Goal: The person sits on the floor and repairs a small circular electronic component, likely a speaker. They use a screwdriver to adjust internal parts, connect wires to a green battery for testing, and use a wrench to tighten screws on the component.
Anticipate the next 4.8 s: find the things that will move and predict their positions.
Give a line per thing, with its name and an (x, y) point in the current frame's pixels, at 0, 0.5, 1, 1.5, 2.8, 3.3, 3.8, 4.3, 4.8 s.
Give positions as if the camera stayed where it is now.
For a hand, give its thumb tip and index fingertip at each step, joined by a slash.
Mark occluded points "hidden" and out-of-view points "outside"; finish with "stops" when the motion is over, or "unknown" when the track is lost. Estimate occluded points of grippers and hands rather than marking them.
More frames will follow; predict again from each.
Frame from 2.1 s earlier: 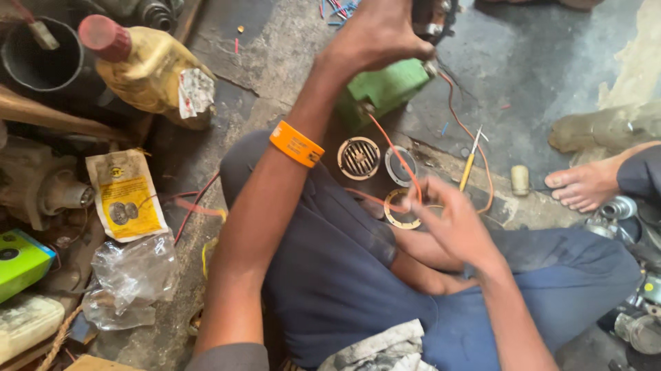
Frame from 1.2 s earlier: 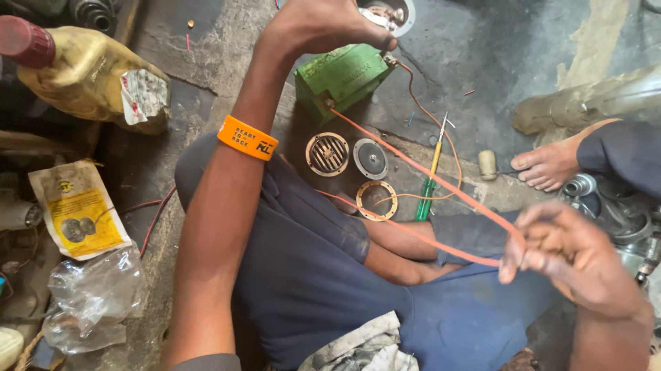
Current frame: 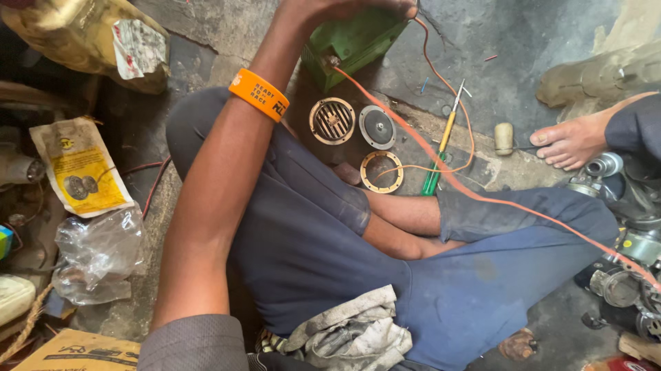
round black horn housing: hidden outside outside outside outside outside (405, 2) outside (410, 3)
thick red-orange wire: (537, 214) (538, 147) (419, 147) (422, 150) (437, 176) (456, 174) (461, 176) (462, 166) (459, 166)
left hand: (400, 2)/(382, 6) outside (428, 3)/outside (428, 6)/outside (413, 16)/outside unknown
right hand: (536, 146)/(531, 159) (550, 144)/(541, 134) (416, 66)/(412, 61) (415, 54)/(417, 46) (438, 84)/(439, 76) (448, 65)/(444, 52) (465, 57)/(463, 46) (454, 49)/(452, 35) (449, 48)/(448, 33)

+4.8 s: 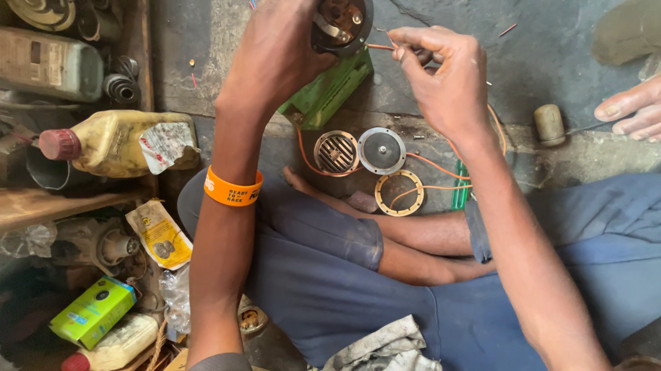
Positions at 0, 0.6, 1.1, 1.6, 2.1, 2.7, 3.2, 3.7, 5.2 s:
round black horn housing: (341, 23) (341, 26) (342, 27) (343, 25) (345, 29) (347, 29) (347, 16) outside outside
thick red-orange wire: (451, 174) (450, 175) (450, 176) (452, 174) (452, 179) (451, 180) (446, 189) (441, 181) (448, 184)
left hand: (332, 58)/outside (333, 59)/(323, 4) (333, 61)/(326, 12) (336, 58)/(329, 8) (335, 60)/(330, 7) (336, 61)/(335, 6) (344, 56)/outside (326, 36)/outside (339, 23)/outside
right hand: (401, 50)/(393, 34) (399, 52)/(391, 37) (400, 52)/(394, 37) (398, 53)/(392, 38) (393, 42)/(381, 19) (390, 54)/(376, 30) (416, 56)/(419, 44) (408, 81)/(399, 71) (427, 66)/(422, 55)

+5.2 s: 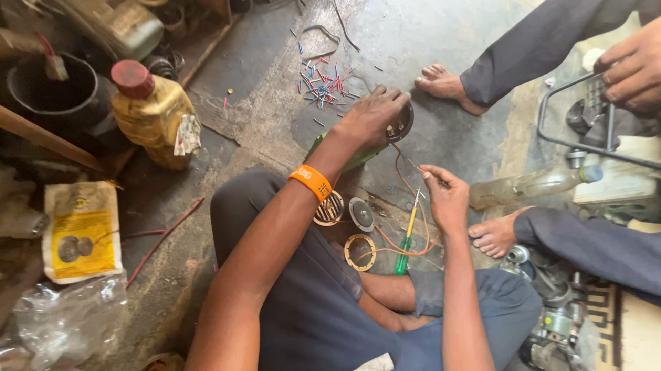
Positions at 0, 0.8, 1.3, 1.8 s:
round black horn housing: (395, 118) (389, 137) (385, 147) (383, 150)
thick red-orange wire: (413, 253) (423, 242) (420, 233) (422, 227)
right hand: (423, 179)/(420, 173) (438, 161)/(435, 158) (423, 156)/(423, 160) (422, 154)/(423, 158)

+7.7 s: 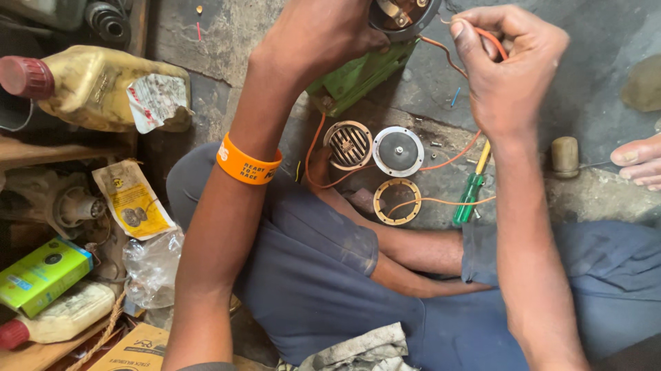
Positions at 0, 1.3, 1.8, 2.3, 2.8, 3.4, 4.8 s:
round black horn housing: (404, 11) outside (382, 65) (436, 246) (403, 207) (366, 209) (324, 209)
thick red-orange wire: (454, 159) (490, 154) (502, 188) stops
tan gasket ring: (397, 201) (397, 201) (397, 201) (397, 201) (397, 201) (397, 201) (401, 181)
left hand: (383, 42)/(370, 0) outside (418, 124)/outside (441, 263)/(446, 214) (399, 203)/(405, 181) (363, 205)/(362, 177) (280, 204)/(314, 171)
right hand: (460, 28)/(460, 28) (461, 173)/(514, 123) (469, 217)/(524, 186) (418, 312)/(422, 294) (419, 319)/(419, 305) (417, 314)/(415, 300) (392, 204)/(399, 197)

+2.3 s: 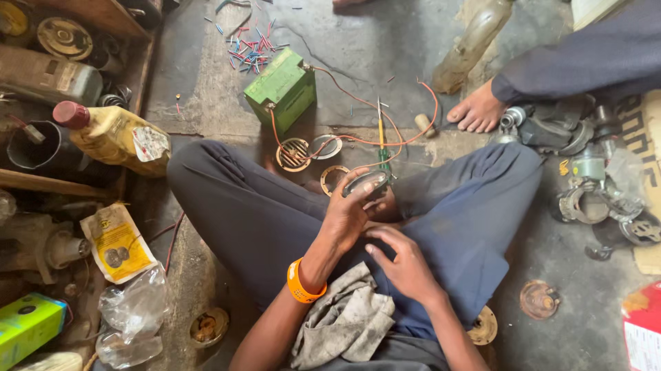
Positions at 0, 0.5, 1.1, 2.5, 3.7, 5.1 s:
round black horn housing: (366, 187) (341, 175) (313, 164) (286, 169) (263, 118) (289, 118)
thin pale orange wire: (390, 121) (390, 121) (390, 121) (390, 121) (359, 118) (411, 110)
tan gasket ring: (334, 180) (334, 180) (334, 180) (348, 207) (225, 117) (225, 117)
left hand: (368, 187)/(367, 169) (335, 166)/(339, 161) (310, 155)/(307, 146) (256, 163)/(277, 146) (227, 114)/(241, 98) (260, 105)/(289, 103)
right hand: (371, 247)/(369, 233) (373, 254)/(371, 242) (372, 253)/(367, 241) (341, 204)/(346, 203) (367, 114)/(370, 110) (553, 274)/(558, 270)

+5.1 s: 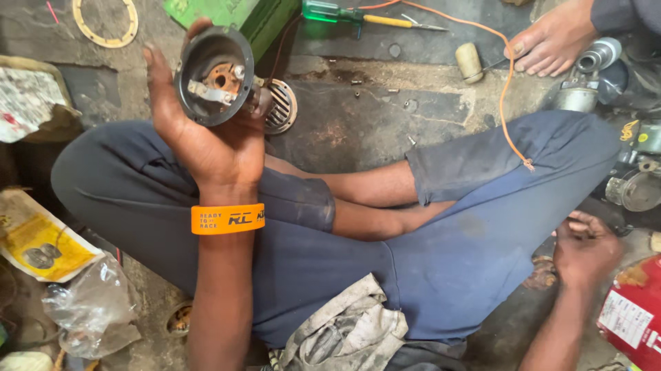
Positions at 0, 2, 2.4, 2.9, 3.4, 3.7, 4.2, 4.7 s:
round black horn housing: (215, 77) (282, 93) (287, 84) (309, 90) (303, 92) (316, 100) (305, 99) (308, 100)
small silver wrench: hidden hidden (354, 143) (336, 161) (343, 162) (342, 156) (350, 146) (352, 156)
left hand: (143, 60)/(206, 42) (241, 62)/(290, 39) (259, 63)/(288, 41) (267, 76)/(298, 43) (265, 83)/(308, 53) (277, 82)/(318, 64) (261, 76)/(310, 64) (267, 83)/(312, 55)

